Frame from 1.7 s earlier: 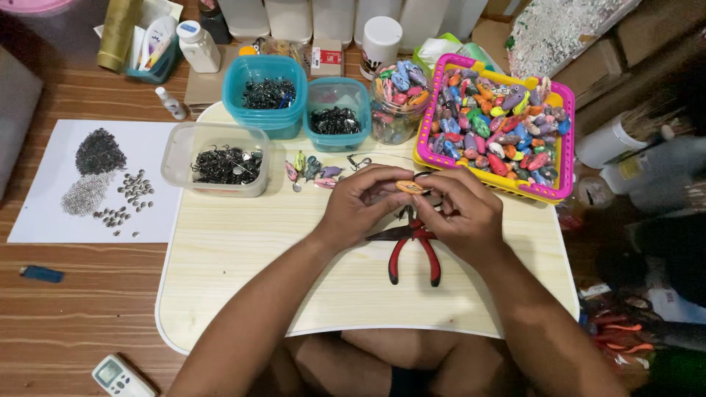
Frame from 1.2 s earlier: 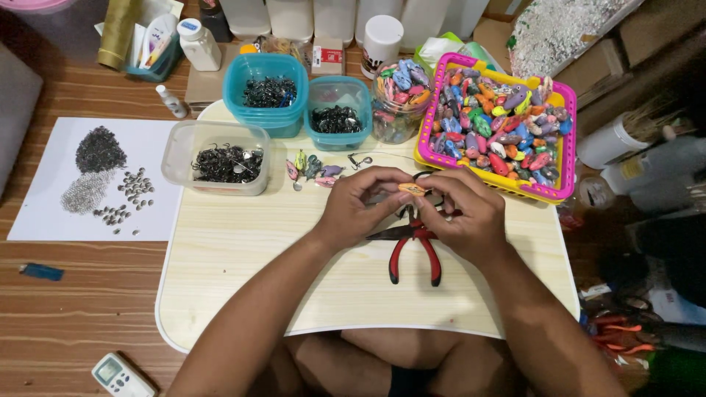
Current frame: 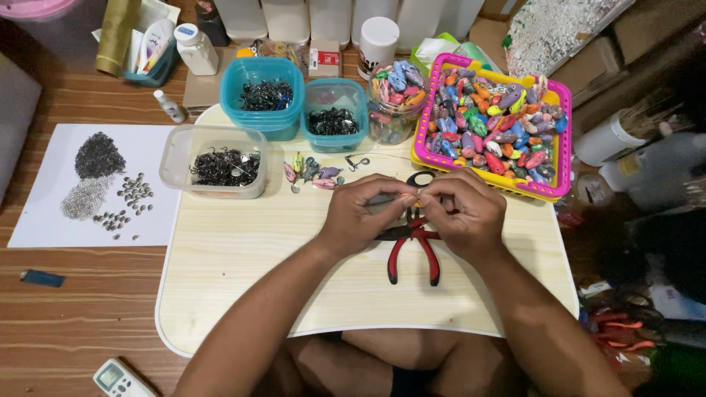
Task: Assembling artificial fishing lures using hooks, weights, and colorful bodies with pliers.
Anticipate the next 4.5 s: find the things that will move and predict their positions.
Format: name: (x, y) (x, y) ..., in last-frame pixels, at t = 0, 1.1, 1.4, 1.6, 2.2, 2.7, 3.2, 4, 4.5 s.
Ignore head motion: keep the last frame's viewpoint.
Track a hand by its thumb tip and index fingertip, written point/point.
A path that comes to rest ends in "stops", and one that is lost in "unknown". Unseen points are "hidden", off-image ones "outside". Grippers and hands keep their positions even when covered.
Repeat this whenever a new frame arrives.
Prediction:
orange lure body: (416, 200) (409, 195) (406, 197) (409, 192) (386, 177) (386, 177) (375, 177) (361, 159) (356, 158)
black-handled scissors: (415, 189) (415, 189) (415, 189) (415, 189) (415, 189) (400, 205) (402, 213) (402, 213) (306, 247)
left hand: (411, 203)/(412, 192) (409, 204)/(408, 187) (411, 205)/(408, 194) (408, 199)/(408, 187) (373, 171)/(384, 153) (376, 178)/(386, 153) (375, 183)/(369, 164) (349, 157)/(359, 141) (343, 155)/(353, 135)
right hand: (421, 193)/(424, 195) (418, 198)/(418, 188) (420, 195)/(418, 194) (420, 196)/(419, 190) (430, 208)/(428, 190) (432, 208)/(428, 191) (434, 211)/(434, 197) (428, 232)/(422, 241) (395, 251)/(407, 268)

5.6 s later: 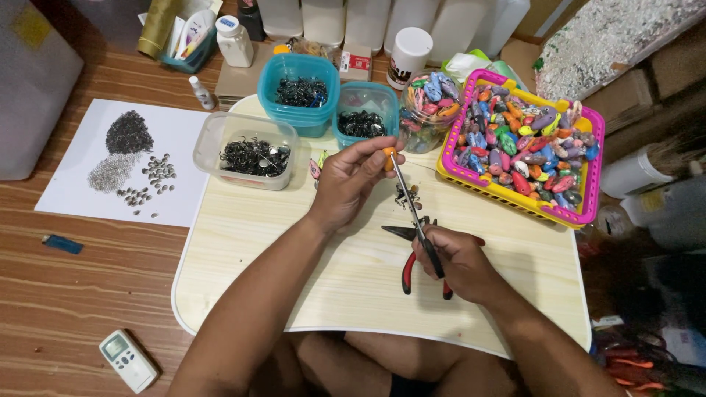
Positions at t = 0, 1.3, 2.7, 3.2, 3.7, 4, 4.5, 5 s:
orange lure body: (388, 157) (384, 155) (383, 155) (396, 166) (403, 176) stops
black-handled scissors: (416, 221) (418, 219) (418, 217) (434, 197) stops
left hand: (380, 153)/(390, 135) (376, 149)/(384, 135) (373, 150)/(383, 135) (392, 166)/(398, 150) (401, 181)/(400, 164) (402, 182)/(401, 167) stops
right hand: (418, 246)/(419, 263) (421, 249)/(429, 269) (430, 261)/(433, 269) (436, 238)/(463, 234) (434, 236)/(464, 232) (434, 233)/(465, 232) (435, 233)/(468, 231) (435, 226)/(470, 222)

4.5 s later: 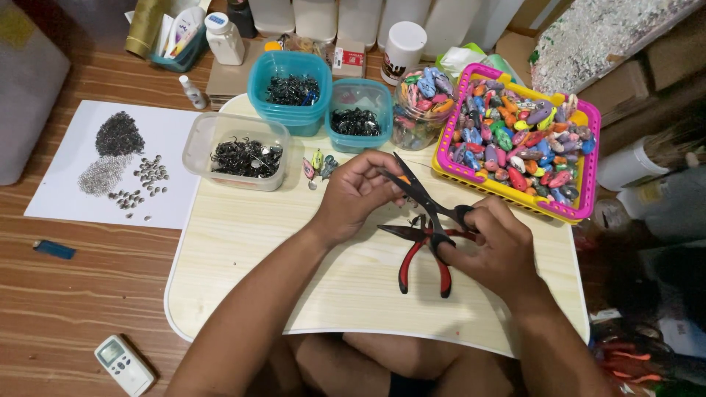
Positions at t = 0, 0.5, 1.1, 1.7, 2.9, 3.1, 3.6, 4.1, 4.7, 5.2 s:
black-handled scissors: (428, 203) (426, 202) (428, 202) (430, 206) (458, 195) (453, 198) (451, 210) (449, 212) (459, 208) (468, 212)
left hand: (401, 185)/(399, 169) (402, 185)/(399, 170) (403, 186)/(400, 171) (400, 186)/(398, 171) (414, 192)/(407, 161) (409, 180)/(402, 156) (409, 180)/(403, 163) (410, 186)/(403, 151) (403, 192)/(403, 156) (372, 170)/(375, 158)
right hand: (433, 234)/(466, 232) (432, 228)/(469, 223) (429, 232)/(463, 233) (427, 235)/(461, 237) (440, 228)/(479, 233) (453, 234)/(490, 234) (474, 247)/(498, 238) (470, 247)/(496, 239) (485, 238)/(490, 233) (492, 236)/(497, 214)

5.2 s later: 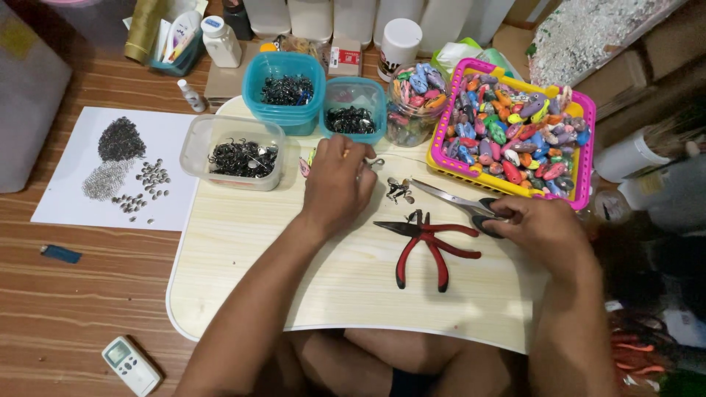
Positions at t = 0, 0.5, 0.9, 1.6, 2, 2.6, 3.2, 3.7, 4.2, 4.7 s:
orange lure body: hidden hidden hidden hidden (426, 222) (389, 168) (404, 166) (405, 169) (406, 164) (409, 173)
black-handled scissors: (460, 203) (466, 206) (465, 207) (483, 213) stops
metal fishing hook with wire: (374, 163) (374, 163) hidden hidden hidden hidden hidden hidden (424, 177) (426, 184)
left hand: (368, 167)/(371, 155) (368, 163)/(372, 171) (384, 168)/(389, 169) (429, 198)/(430, 193) (446, 234)/(454, 228) (398, 171)/(398, 159) (398, 166)/(399, 144) (403, 168)/(401, 150) (385, 157)/(398, 144) (392, 164)/(404, 152)
right hand: (491, 230)/(496, 207) (491, 226)/(494, 214) (492, 229)/(491, 217) (435, 164)/(412, 187) (458, 168)/(430, 175) (494, 171)/(457, 140) (462, 177)/(449, 164) (448, 179)/(441, 167) (427, 187)/(429, 174) (422, 186)/(424, 174)

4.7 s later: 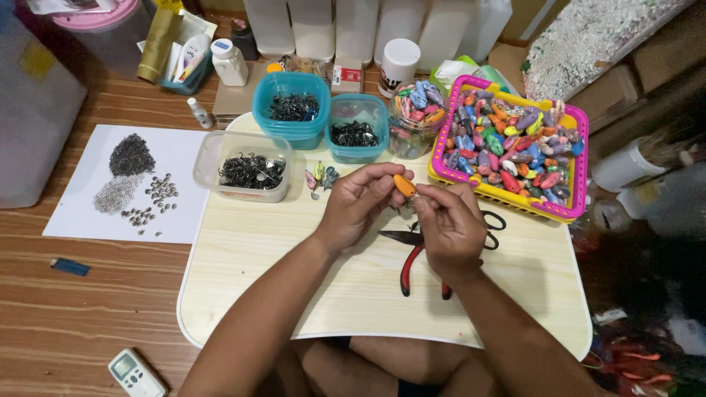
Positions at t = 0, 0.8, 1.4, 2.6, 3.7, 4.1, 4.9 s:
right hand: (417, 199)/(418, 186) (419, 202)/(423, 190) (420, 203)/(424, 193) (410, 209)/(412, 199) stops

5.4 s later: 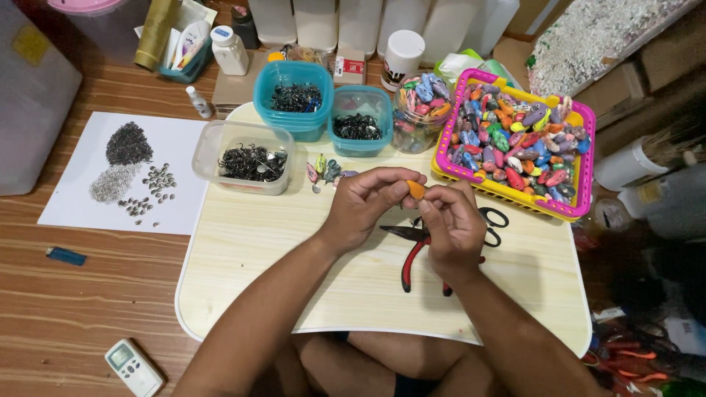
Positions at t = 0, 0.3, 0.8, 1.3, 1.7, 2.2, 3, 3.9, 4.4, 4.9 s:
orange lure body: (416, 190) (414, 189) (414, 187) (414, 186) (413, 186) (414, 187) (415, 191) (414, 198) (396, 177) (403, 190)
left hand: (404, 185)/(414, 172) (403, 182)/(413, 169) (401, 182)/(413, 169) (401, 181)/(412, 168) (401, 181)/(412, 168) (402, 181)/(413, 169) (403, 187)/(414, 175) (406, 195)/(413, 187) (387, 174)/(393, 159) (417, 203)/(401, 179)
right hand: (422, 202)/(423, 196) (423, 200)/(423, 195) (424, 200)/(423, 194) (425, 201)/(425, 195) (423, 201)/(423, 195) (422, 201)/(422, 195) (423, 202)/(422, 198) (422, 202)/(420, 201) (410, 202)/(406, 191) (401, 208)/(406, 203)

